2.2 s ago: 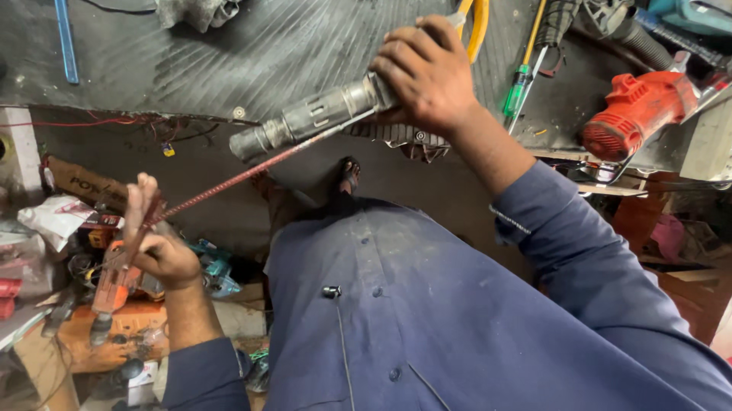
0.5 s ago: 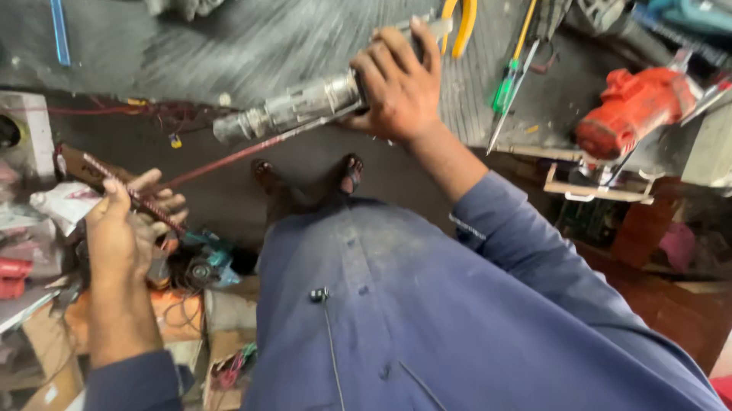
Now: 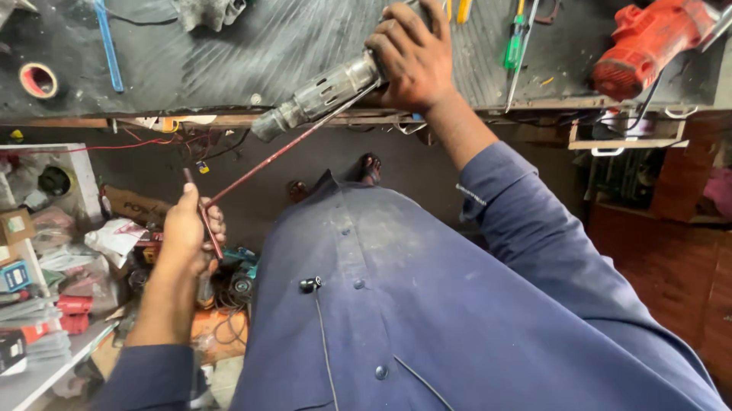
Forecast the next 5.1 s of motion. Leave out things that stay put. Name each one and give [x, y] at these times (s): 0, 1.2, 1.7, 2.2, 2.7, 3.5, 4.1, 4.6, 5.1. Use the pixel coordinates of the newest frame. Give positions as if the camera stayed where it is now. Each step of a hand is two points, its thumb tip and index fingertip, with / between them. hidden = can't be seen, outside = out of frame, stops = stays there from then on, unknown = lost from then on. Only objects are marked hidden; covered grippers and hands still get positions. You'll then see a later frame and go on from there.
left hand: [179, 180]/[205, 201] [182, 190]/[206, 182] [219, 217]/[199, 187] [176, 196]/[185, 181] [195, 193]/[209, 193] [191, 200]/[204, 186] [207, 210]/[195, 188] [207, 217]/[166, 181] [196, 186]/[221, 191]

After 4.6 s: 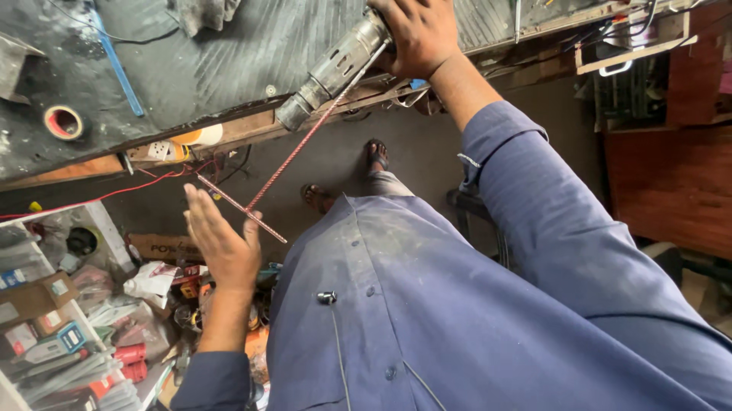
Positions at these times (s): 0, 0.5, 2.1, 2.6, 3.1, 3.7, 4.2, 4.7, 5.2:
left hand: [256, 216]/[207, 190] [233, 193]/[256, 194] [248, 216]/[223, 198] [224, 199]/[245, 205] [215, 188]/[249, 198] [244, 215]/[237, 193] [258, 217]/[239, 197] [232, 211]/[228, 200] [247, 215]/[243, 201]

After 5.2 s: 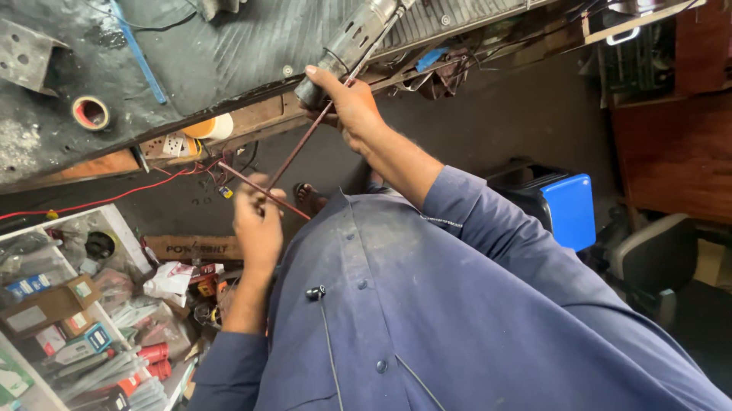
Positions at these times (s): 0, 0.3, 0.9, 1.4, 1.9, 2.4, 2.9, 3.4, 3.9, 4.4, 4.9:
left hand: [269, 199]/[264, 186] [275, 196]/[252, 173] [273, 200]/[250, 184] [260, 194]/[252, 190] [257, 188]/[258, 187] [248, 180]/[264, 186] [253, 183]/[265, 185] [247, 180]/[257, 181] [255, 190]/[255, 194] [259, 198]/[253, 194] [259, 184]/[281, 195]

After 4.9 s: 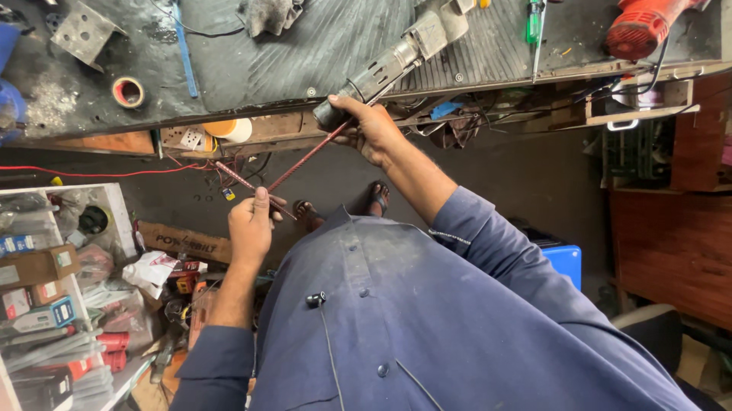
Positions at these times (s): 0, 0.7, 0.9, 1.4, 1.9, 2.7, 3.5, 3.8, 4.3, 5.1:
left hand: [262, 188]/[281, 203] [252, 188]/[261, 192] [245, 186]/[253, 187] [258, 202]/[258, 187] [254, 194]/[247, 180] [261, 203]/[268, 176] [259, 233]/[270, 215] [256, 220]/[266, 196] [256, 236]/[269, 211] [249, 240]/[262, 213]
right hand: [337, 101]/[332, 114] [313, 148]/[305, 151] [313, 147]/[305, 149] [311, 146]/[307, 150] [312, 149]/[308, 149] [314, 143]/[306, 143] [323, 138]/[314, 140] [324, 135]/[315, 137] stops

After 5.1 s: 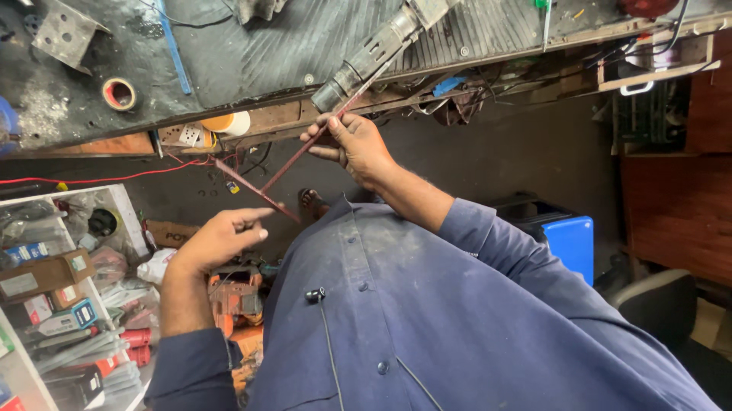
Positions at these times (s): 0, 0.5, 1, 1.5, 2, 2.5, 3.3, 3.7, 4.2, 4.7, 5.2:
red T-handle rebar wrench: [324, 129] [321, 129] [333, 120] [342, 113] [318, 133] [363, 101] [339, 86] [303, 96] [318, 103] stops
grey metal hammer drill housing: [399, 25] [399, 25] [399, 25] [399, 25] [399, 25] [399, 25] [387, 3] outside [404, 1] stops
left hand: [260, 233]/[271, 205] [247, 204]/[240, 166] [306, 168]/[273, 120] [313, 149]/[301, 147] [292, 167]/[276, 164] [351, 132]/[336, 113] [327, 105]/[298, 72] [293, 124]/[283, 106] [310, 122]/[303, 109] [314, 119]/[308, 101] [254, 162]/[254, 144]
right hand: [332, 117]/[319, 122] [331, 116]/[322, 122] [328, 112]/[324, 124] [434, 42]/[430, 25] outside outside outside [429, 6]/outside [411, 27]/outside [404, 29]/outside [399, 32]/outside

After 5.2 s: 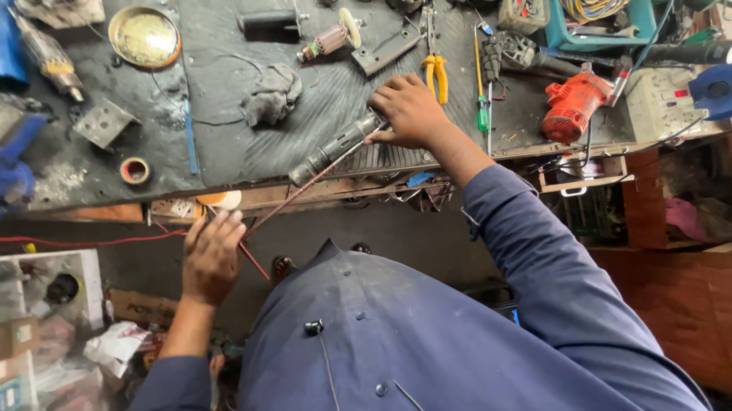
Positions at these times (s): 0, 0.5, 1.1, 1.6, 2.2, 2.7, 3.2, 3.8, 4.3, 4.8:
red T-handle rebar wrench: [300, 192] [304, 182] [311, 190] [308, 194] [298, 197] [279, 201] [285, 203] [296, 204] [281, 193] [280, 201]
grey metal hammer drill housing: [369, 124] [368, 122] [368, 127] [368, 130] [364, 130] [363, 138] [354, 140] stops
left hand: [237, 237]/[241, 223] [258, 225]/[255, 209] [264, 235]/[264, 227] [263, 232]/[271, 234] [222, 227]/[240, 227] [229, 215]/[253, 222] [217, 230]/[235, 229] [264, 247]/[248, 224] [227, 210]/[240, 222] [210, 232]/[230, 240]
right hand: [368, 146]/[376, 105] [376, 142]/[378, 106] [376, 135]/[379, 107] [378, 132]/[381, 108] [375, 139]/[373, 112] [371, 167]/[372, 117] [358, 149]/[353, 123] [356, 173]/[353, 127] [342, 174]/[346, 122] [330, 171]/[335, 124]

